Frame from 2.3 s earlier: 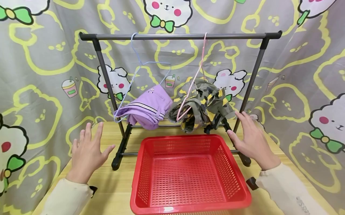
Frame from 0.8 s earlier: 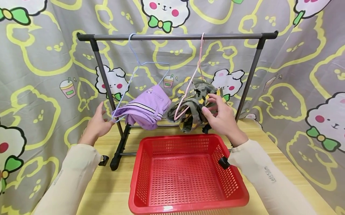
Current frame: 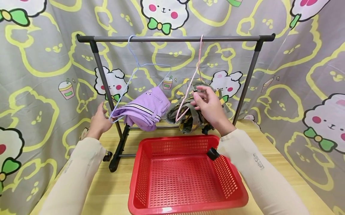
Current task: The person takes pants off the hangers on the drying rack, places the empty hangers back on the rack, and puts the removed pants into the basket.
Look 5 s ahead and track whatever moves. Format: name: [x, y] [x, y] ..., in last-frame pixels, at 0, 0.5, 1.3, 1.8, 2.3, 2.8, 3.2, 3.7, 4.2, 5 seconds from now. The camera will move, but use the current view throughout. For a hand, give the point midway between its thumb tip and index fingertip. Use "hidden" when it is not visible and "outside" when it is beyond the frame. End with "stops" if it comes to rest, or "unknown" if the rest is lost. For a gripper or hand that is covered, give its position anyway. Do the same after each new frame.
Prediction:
pink wire hanger: [195, 78] [196, 77] [196, 78] [200, 80] [205, 78] [206, 77] [206, 75] [207, 74] stops
yellow and gray camouflage pants: [188, 109] [190, 111] [192, 113] [195, 110] [195, 107] [194, 106] [195, 106] stops
left hand: [105, 110] [111, 110] [114, 110] [114, 111] [114, 111] [115, 111] [116, 113] [117, 114] [116, 112] [115, 112]
right hand: [195, 90] [190, 87] [187, 87] [196, 88] [204, 90] [210, 92] [218, 93] [228, 94] [232, 93] [235, 89]

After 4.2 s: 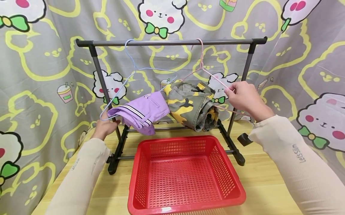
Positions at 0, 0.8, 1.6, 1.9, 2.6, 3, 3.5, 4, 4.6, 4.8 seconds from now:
pink wire hanger: [203, 75] [204, 75] [208, 75] [209, 75] [213, 75] [215, 74] [217, 73] [218, 70] [219, 67] [220, 67]
yellow and gray camouflage pants: [192, 106] [192, 105] [193, 105] [193, 105] [195, 105] [196, 104] [197, 103] [198, 101] stops
left hand: [115, 114] [113, 114] [114, 114] [113, 116] [114, 119] [117, 122] [126, 127] [132, 134] [140, 146] [142, 147]
right hand: [227, 93] [229, 90] [238, 92] [238, 91] [243, 91] [247, 90] [250, 89] [253, 87] [256, 85] [257, 85]

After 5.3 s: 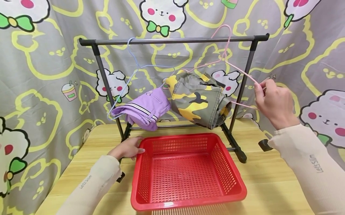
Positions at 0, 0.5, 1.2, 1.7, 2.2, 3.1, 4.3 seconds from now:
pink wire hanger: [222, 67] [222, 73] [222, 76] [221, 78] stops
yellow and gray camouflage pants: [199, 100] [198, 106] [198, 111] [198, 115] [197, 119] stops
left hand: [144, 145] [145, 147] [161, 136] [155, 96] [160, 96] [173, 106] [172, 105]
right hand: [262, 86] [263, 89] [266, 92] stops

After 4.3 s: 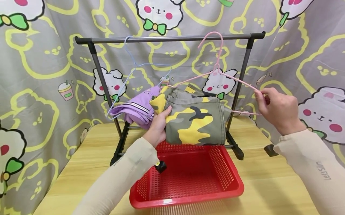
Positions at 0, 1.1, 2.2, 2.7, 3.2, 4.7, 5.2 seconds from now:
yellow and gray camouflage pants: [193, 118] [193, 120] [194, 120] [194, 119] [197, 120] [202, 119] [203, 119]
left hand: [169, 103] [171, 104] [172, 103] [172, 102] [174, 102] [180, 105] [181, 104]
right hand: [262, 93] [260, 96] [251, 107] [250, 106] [250, 108] [244, 111] [241, 114]

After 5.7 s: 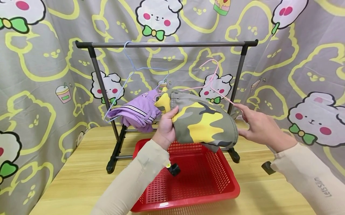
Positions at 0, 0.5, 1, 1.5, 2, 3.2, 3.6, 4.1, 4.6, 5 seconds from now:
pink wire hanger: [209, 89] [209, 89] [207, 90] [207, 90] [206, 91] stops
right hand: [236, 118] [238, 119] [233, 120] [233, 120] [232, 122] [232, 118] [230, 118] stops

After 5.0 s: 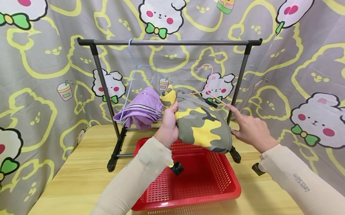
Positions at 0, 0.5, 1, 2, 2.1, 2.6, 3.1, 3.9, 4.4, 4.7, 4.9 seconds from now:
pink wire hanger: [207, 92] [209, 93] [209, 91] [209, 91] [210, 91] [213, 87] [215, 95] [214, 99] [218, 96] stops
yellow and gray camouflage pants: [201, 122] [205, 123] [206, 122] [206, 123] [205, 123] [201, 121] [195, 128] [193, 132] [191, 134] stops
right hand: [231, 118] [234, 119] [230, 121] [230, 119] [231, 119] [234, 117] [238, 119] [246, 122] [247, 121] stops

